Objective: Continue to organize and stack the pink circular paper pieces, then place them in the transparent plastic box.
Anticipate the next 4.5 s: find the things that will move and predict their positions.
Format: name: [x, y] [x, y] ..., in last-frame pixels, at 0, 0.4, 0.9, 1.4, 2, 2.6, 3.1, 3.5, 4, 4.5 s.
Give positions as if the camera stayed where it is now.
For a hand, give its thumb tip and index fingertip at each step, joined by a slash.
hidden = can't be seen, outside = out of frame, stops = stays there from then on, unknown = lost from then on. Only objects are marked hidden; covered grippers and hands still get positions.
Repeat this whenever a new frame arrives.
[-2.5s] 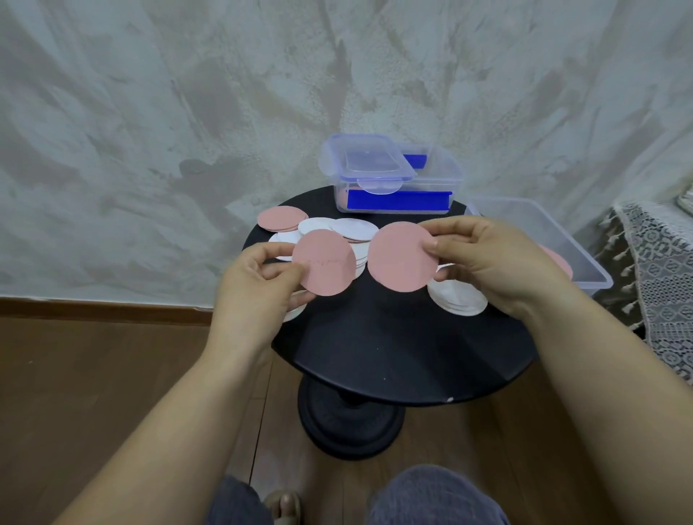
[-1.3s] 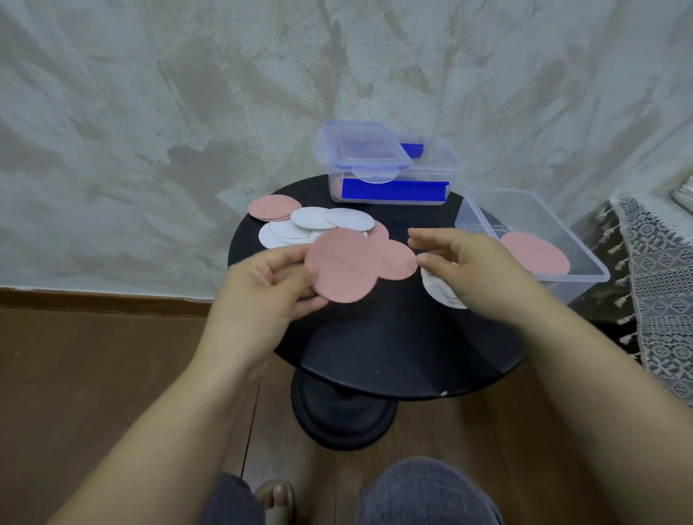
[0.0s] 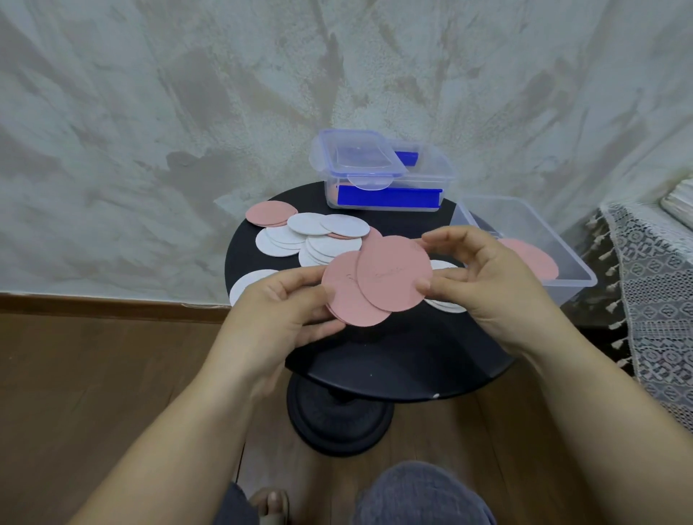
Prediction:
clear open plastic box: [522, 249] [522, 249] [522, 249] [522, 249] [522, 249] [502, 262] [473, 258] [489, 259] [471, 255] [478, 263]
stack of pink paper circles: [355, 289] [393, 297] [390, 306] [393, 305] [422, 301] [404, 274] [388, 264] [395, 244] [386, 247] [457, 220]
pink paper circle: [393, 273] [395, 294] hidden hidden hidden hidden hidden hidden hidden hidden
left hand: [333, 287]/[347, 271] [371, 300]/[388, 277] [366, 303]/[375, 269] [358, 304]/[364, 283] [404, 285]/[420, 274] [380, 265]/[386, 252] [363, 258]/[372, 243] [371, 240]/[383, 224] [360, 243]/[372, 229] [435, 206]/[444, 184]
right hand: [413, 282]/[420, 241] [411, 287]/[408, 246] [417, 299]/[414, 280] [424, 301]/[428, 263] [449, 297]/[445, 263] [475, 234]/[494, 247] [476, 277]/[470, 268] [450, 268]/[428, 251] [455, 279]/[440, 266] [485, 206]/[477, 183]

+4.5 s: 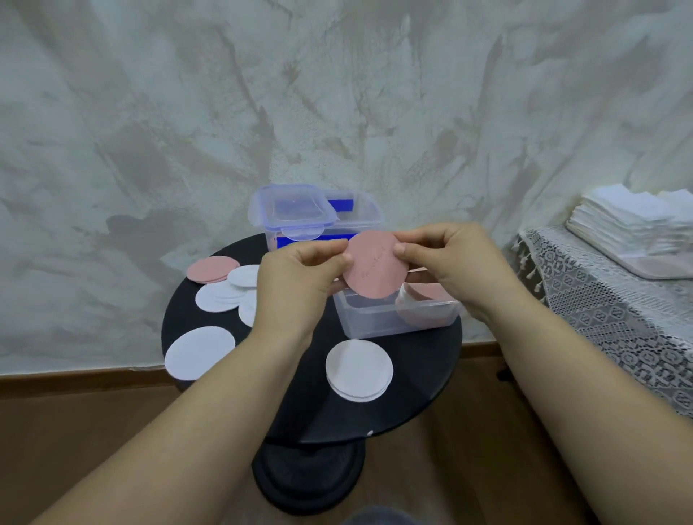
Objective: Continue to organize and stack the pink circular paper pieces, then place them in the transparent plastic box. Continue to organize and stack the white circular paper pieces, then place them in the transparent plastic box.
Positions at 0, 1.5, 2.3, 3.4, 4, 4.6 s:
stack of pink paper circles: [375, 264] [371, 315] [352, 321] stops
stack of white paper circles: [360, 367] [360, 367] [360, 367] [313, 364] [266, 363] [240, 384]
left hand: [350, 255]/[352, 237] [353, 306]/[355, 303] [336, 390]/[333, 364] [273, 379]/[279, 349] [234, 352]/[248, 350] [229, 376]/[236, 338]
right hand: [395, 250]/[386, 232] [367, 275]/[350, 284] [358, 349]/[340, 346] [323, 344]/[309, 339] [319, 411]/[310, 361] [336, 411]/[332, 385]

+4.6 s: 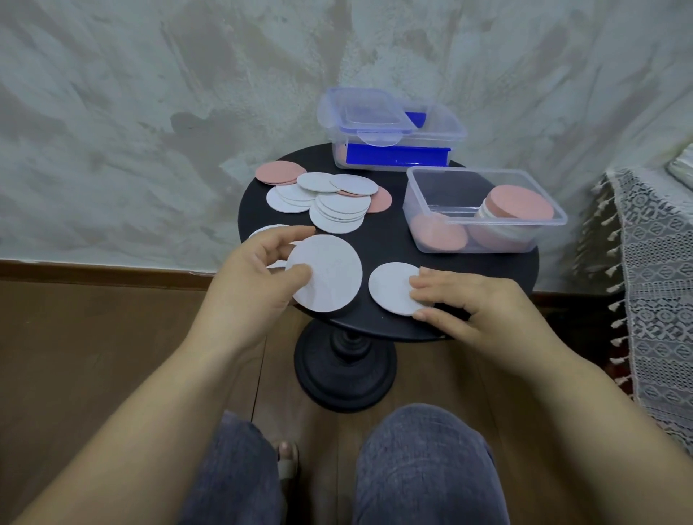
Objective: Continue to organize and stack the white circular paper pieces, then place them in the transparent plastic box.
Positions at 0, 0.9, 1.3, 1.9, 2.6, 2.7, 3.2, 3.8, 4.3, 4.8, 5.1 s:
stack of white paper circles: [324, 273] [345, 260] [389, 273] [327, 262] [351, 270] [357, 272] [388, 292] [247, 274] [228, 269] [259, 265] [300, 268]
white paper circle: [398, 288] [455, 232] [445, 275] hidden hidden hidden hidden hidden hidden hidden hidden
white paper circle: hidden [417, 290] [416, 290] [415, 291] [447, 263] [444, 265] [414, 274] hidden hidden hidden hidden
white paper circle: [273, 240] [273, 240] [273, 240] [273, 240] [273, 240] [273, 240] [273, 240] [273, 240] [320, 272] [383, 232] [401, 243]
left hand: [314, 263]/[325, 227] [328, 232]/[334, 220] [372, 228]/[401, 226] [325, 247]/[329, 218] [348, 258]/[354, 234] [354, 258]/[360, 234] [370, 251]/[397, 242] [224, 256]/[228, 241] [201, 254]/[200, 239] [235, 247]/[236, 235] [277, 248]/[281, 235]
right hand: [412, 312]/[407, 289] [493, 212]/[484, 211] [439, 225]/[435, 218] [420, 301]/[417, 266] [471, 232]/[459, 240] [468, 234]/[457, 240] [423, 231]/[421, 233] [309, 253]/[305, 232] [305, 307]/[310, 260] [416, 206]/[403, 217] [434, 219]/[417, 226]

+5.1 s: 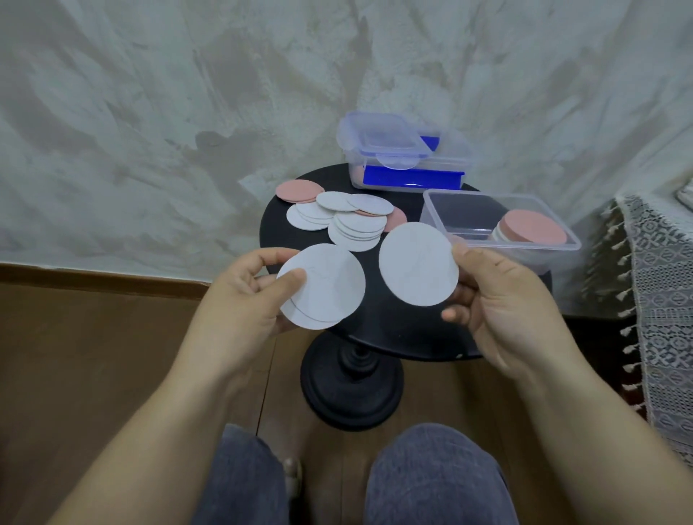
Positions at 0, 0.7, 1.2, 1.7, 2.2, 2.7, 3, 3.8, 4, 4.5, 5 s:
stack of white paper circles: [321, 286] [397, 274] [388, 275] [384, 281] [385, 284] [434, 253] [539, 195] [468, 242] [464, 247] stops
white paper circle: [419, 264] [396, 273] hidden hidden hidden hidden hidden hidden hidden hidden hidden
left hand: [300, 266]/[305, 254] [371, 261]/[391, 233] [363, 279]/[366, 232] [353, 279]/[348, 243] [353, 283]/[350, 254] [396, 244]/[404, 216] [453, 234]/[455, 222] [457, 235]/[453, 234] [457, 236]/[454, 235] [457, 237]/[454, 235] [346, 213]/[355, 203]
right hand: [452, 243]/[436, 249] [414, 263]/[409, 236] [403, 280]/[401, 231] [407, 280]/[409, 242] [410, 281]/[412, 249] [449, 245]/[453, 217] [558, 186]/[552, 162] [452, 221]/[444, 226] [464, 215]/[434, 220] [462, 215]/[434, 223] [387, 189]/[366, 189]

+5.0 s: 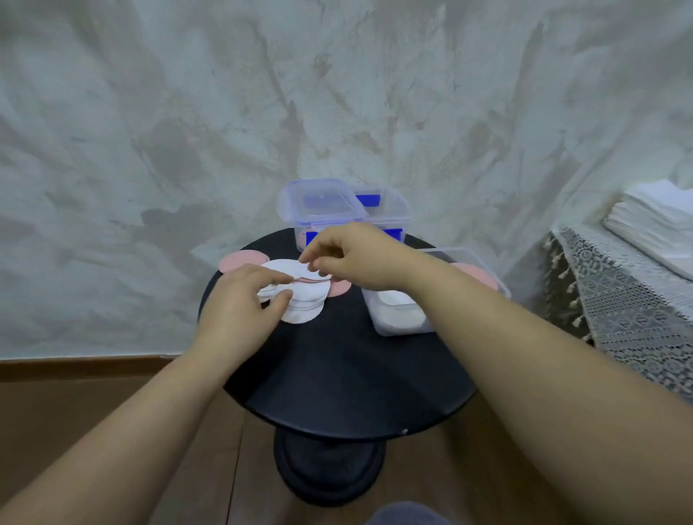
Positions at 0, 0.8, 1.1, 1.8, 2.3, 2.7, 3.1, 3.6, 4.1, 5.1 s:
stack of white and pink paper circles: [284, 270] [275, 265] [270, 276] [253, 336] [245, 344] [233, 341] [258, 347] [277, 368] [250, 349] [263, 338]
white paper circle: [313, 273] [313, 273] [313, 273] [313, 273] [303, 280] [286, 301] [301, 325] [280, 365] hidden hidden
pink paper circle: hidden hidden hidden [279, 274] [279, 274] [279, 274] [279, 274] [279, 274] [299, 268] [291, 326]
left hand: [283, 287]/[292, 275] [252, 286]/[247, 258] [249, 278]/[259, 280] [234, 347]/[222, 310] [227, 348]/[226, 335] [215, 351]/[214, 334] [239, 360]/[246, 344] [255, 370]/[268, 357] [232, 349]/[238, 341] [244, 341]/[251, 324]
right hand: [318, 261]/[299, 262] [279, 248]/[276, 249] [286, 252]/[280, 259] [291, 301]/[275, 284] [306, 287]/[301, 281] [298, 277]/[290, 277] [315, 303]/[316, 313] [291, 338]/[279, 325] [304, 273]/[315, 280] [320, 320]/[322, 278]

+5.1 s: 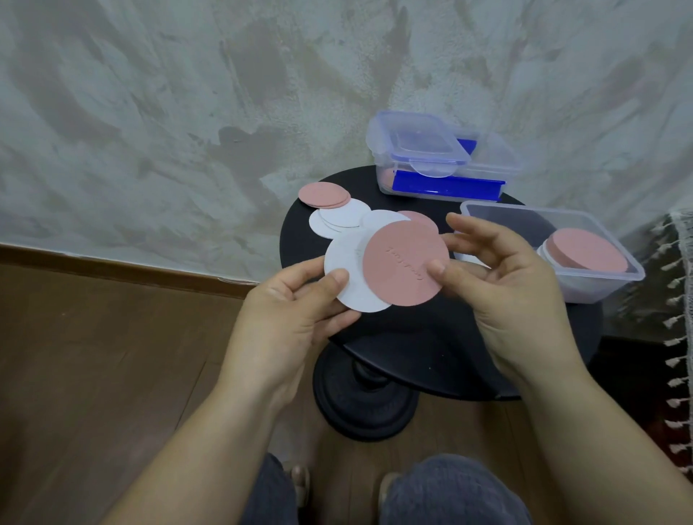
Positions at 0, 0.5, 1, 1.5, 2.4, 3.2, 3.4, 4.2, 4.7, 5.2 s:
stack of white and pink paper circles: [364, 272] [383, 300] [382, 286] [368, 279] [300, 257] [303, 260] [311, 251] [408, 283] [404, 291] [402, 293]
pink paper circle: [405, 263] [384, 299] hidden hidden hidden hidden hidden hidden hidden hidden
pink paper circle: [324, 194] [324, 194] [324, 194] [324, 194] [320, 194] [345, 196] [348, 205] hidden hidden hidden
left hand: [346, 272]/[351, 255] [354, 297]/[378, 270] [348, 287]/[363, 250] [336, 272]/[351, 244] [273, 259]/[285, 240] [278, 264]/[286, 242] [287, 257]/[292, 236] [385, 277]/[386, 243] [370, 288]/[374, 253] [366, 290]/[364, 252]
right hand: [428, 263]/[446, 215] [401, 292]/[398, 254] [408, 289]/[405, 265] [406, 259]/[390, 234] [324, 203]/[333, 196] [360, 198]/[356, 154] [370, 188]/[361, 170] [430, 271]/[430, 252] [430, 282]/[429, 246] [432, 290]/[429, 246]

